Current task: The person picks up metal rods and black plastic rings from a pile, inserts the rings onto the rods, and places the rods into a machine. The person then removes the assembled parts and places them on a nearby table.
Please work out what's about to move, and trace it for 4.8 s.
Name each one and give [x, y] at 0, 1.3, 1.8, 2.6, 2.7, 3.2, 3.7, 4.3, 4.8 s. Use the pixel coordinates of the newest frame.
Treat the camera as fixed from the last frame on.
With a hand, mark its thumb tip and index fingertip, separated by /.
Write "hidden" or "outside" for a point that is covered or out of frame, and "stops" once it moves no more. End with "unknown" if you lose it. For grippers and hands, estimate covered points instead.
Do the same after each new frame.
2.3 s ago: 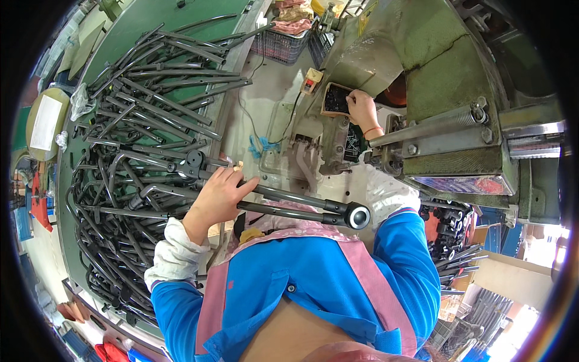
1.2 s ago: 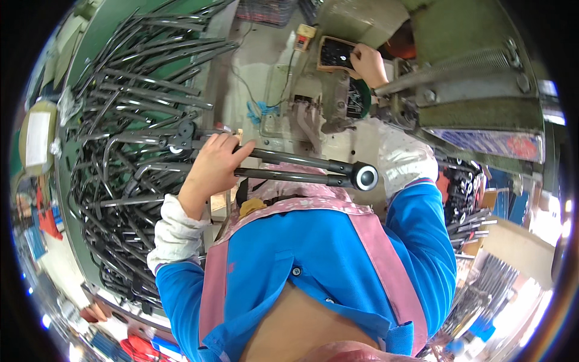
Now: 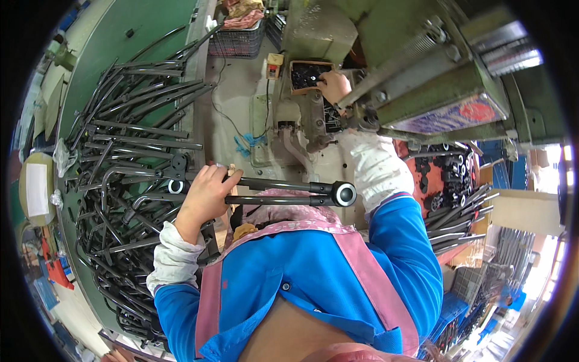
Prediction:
black double-tube frame with white ring joint: [237, 188] [239, 183] [247, 183] [338, 193] [344, 197] [346, 207] [346, 215] [326, 227] [274, 213]
curved flat dark metal bar: hidden hidden hidden [447, 238] [445, 236] [462, 219] [471, 181] [408, 189] [331, 194]
left hand: [224, 195]/[240, 173] [221, 187]/[238, 166] [227, 188]/[246, 166] [326, 204]/[346, 183] [332, 207]/[351, 187] [332, 218]/[352, 195] [336, 222]/[357, 199] [341, 228]/[350, 214] [292, 225]/[299, 200]
right hand: [319, 83]/[322, 79] [339, 129]/[336, 136] [329, 142]/[329, 137] [422, 244]/[424, 236] [421, 243]/[424, 235] [452, 220]/[460, 212] [466, 175]/[471, 157] [377, 192]/[369, 176] [302, 194]/[296, 181]

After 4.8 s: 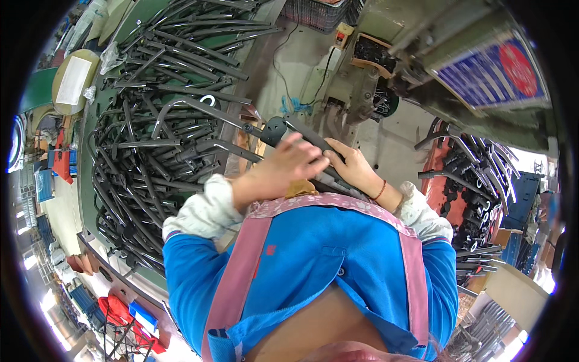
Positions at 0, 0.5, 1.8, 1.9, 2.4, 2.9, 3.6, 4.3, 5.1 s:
black double-tube frame with white ring joint: [291, 158] [273, 148] [324, 146] [330, 145] [368, 133] [378, 127] [379, 127] [367, 127] [359, 118]
curved flat dark metal bar: [355, 167] [344, 161] [388, 170] [393, 171] [429, 164] [437, 164] [437, 163] [429, 169] [430, 181]
left hand: [304, 180]/[322, 155] [249, 151]/[262, 109] [304, 143]/[323, 110] [310, 143]/[329, 110] [344, 128]/[367, 92] [358, 122]/[377, 93] [360, 124]/[378, 101] [323, 102]/[350, 82] [323, 94]/[341, 85]
right hand: [326, 154]/[325, 141] [313, 152]/[314, 135] [356, 168]/[358, 138] [358, 175]/[359, 141] [395, 164]/[397, 129] [405, 163]/[408, 127] [405, 162]/[408, 126] [396, 166]/[403, 131] [396, 165]/[402, 131]

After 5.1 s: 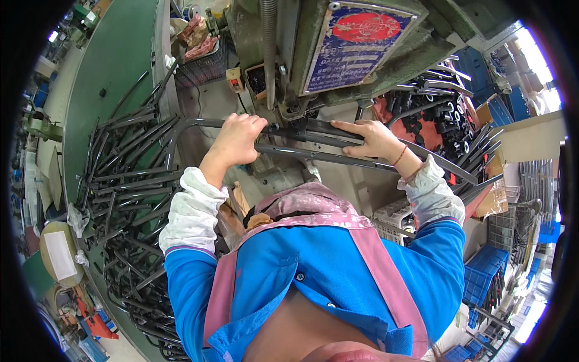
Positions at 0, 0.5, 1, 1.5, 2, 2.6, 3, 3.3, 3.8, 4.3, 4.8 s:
black double-tube frame with white ring joint: [294, 142] [308, 151] [345, 191] [362, 192] stops
curved flat dark metal bar: [385, 141] [401, 150] [424, 156] [415, 160] [411, 161] stops
round black plastic cap: hidden hidden hidden [402, 123] [407, 120] [352, 176] [354, 175] [353, 175] [353, 177] [352, 177] [351, 181]
left hand: [254, 146]/[262, 127] [247, 155]/[258, 129] [313, 214]/[308, 189] [334, 215]/[329, 195] [343, 194]/[336, 176] [340, 194]/[336, 174] [340, 193]/[335, 181] [341, 193]/[335, 181] [342, 196]/[338, 181] stops
right hand: [349, 152]/[333, 123] [353, 165]/[337, 131] [378, 190]/[359, 166] [400, 136]/[402, 131] [405, 127]/[409, 126] [359, 173]/[352, 166] [361, 171]/[354, 168] [360, 173]/[356, 168] [358, 173]/[355, 169] [357, 174]/[356, 171] [355, 175]/[348, 174]

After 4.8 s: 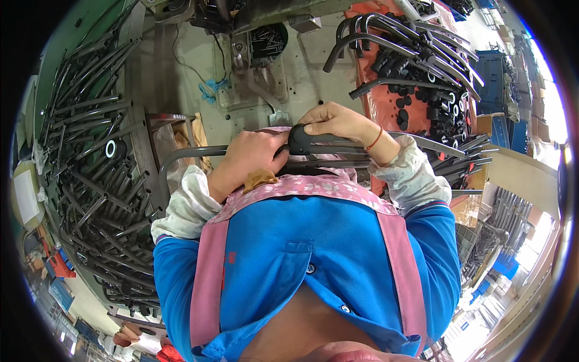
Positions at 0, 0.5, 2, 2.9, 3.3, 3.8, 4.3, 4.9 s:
black double-tube frame with white ring joint: [309, 156] [309, 155] [307, 149] [322, 135] [412, 75] [410, 45] [397, 37] hidden
curved flat dark metal bar: [380, 138] [381, 142] [385, 137] [415, 127] [467, 74] [451, 46] [435, 40] hidden
round black plastic cap: [299, 137] [299, 133] [294, 128] [293, 118] [396, 58] hidden hidden hidden
left hand: [284, 154]/[287, 134] [304, 138]/[287, 137] [294, 129]/[280, 125] [287, 118]/[283, 111] [314, 93]/[312, 59] [360, 61]/[354, 19] [288, 110]/[280, 98] [203, 152]/[195, 138]
right hand: [305, 131]/[299, 128] [308, 134]/[301, 129] [317, 147]/[317, 127] [366, 151]/[362, 113] [447, 87]/[446, 59] [444, 60]/[440, 34] [440, 47]/[435, 35] [264, 2]/outside

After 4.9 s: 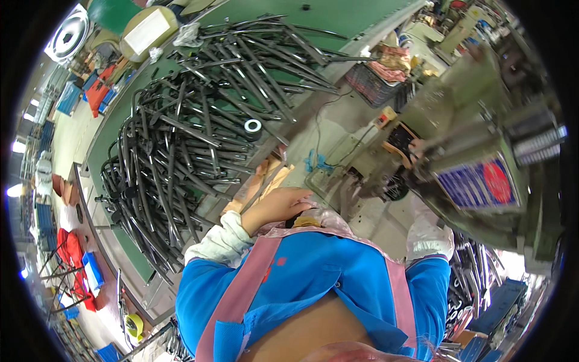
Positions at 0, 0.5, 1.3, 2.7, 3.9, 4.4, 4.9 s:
black double-tube frame with white ring joint: hidden [218, 110] [218, 110] [218, 110] [218, 110] [218, 110] [206, 107]
bent dark metal tube with black hinge: hidden hidden hidden hidden [206, 81] [243, 69] [246, 74]
left hand: [308, 208]/[310, 194] [261, 161]/[266, 146] [267, 155]/[274, 145] [223, 128]/[236, 118] [170, 117]/[163, 120] [173, 120]/[164, 120] [171, 122]/[161, 120]
right hand: [413, 155]/[416, 154] [413, 142]/[415, 141] [403, 226]/[403, 223] [371, 227]/[373, 229] [237, 96]/[233, 84] [266, 93]/[268, 82] [228, 139]/[233, 121]

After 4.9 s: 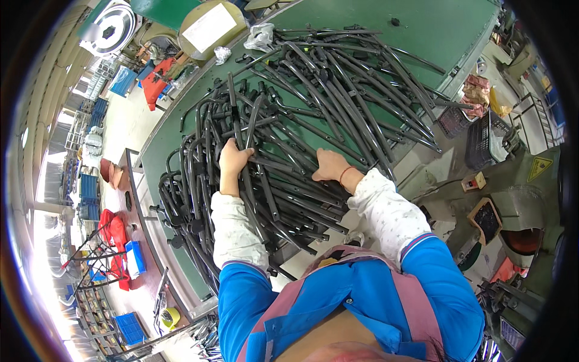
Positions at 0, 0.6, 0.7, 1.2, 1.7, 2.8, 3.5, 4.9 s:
black double-tube frame with white ring joint: [291, 136] [340, 76] [357, 85] [389, 218] [410, 261] [406, 287] [408, 282] [404, 289]
left hand: [250, 150]/[237, 143] [251, 157]/[238, 152] [259, 155]/[245, 150] [373, 227]/[407, 219] [398, 262]/[441, 253] [386, 273]/[405, 267] [382, 271]/[398, 266] [390, 271]/[400, 269]
right hand: [316, 180]/[322, 158] [361, 153]/[375, 134] [374, 172]/[388, 151] [405, 280]/[415, 262] [418, 332]/[432, 315] [480, 215]/[483, 216] [488, 219]/[489, 217] [461, 275]/[463, 270]

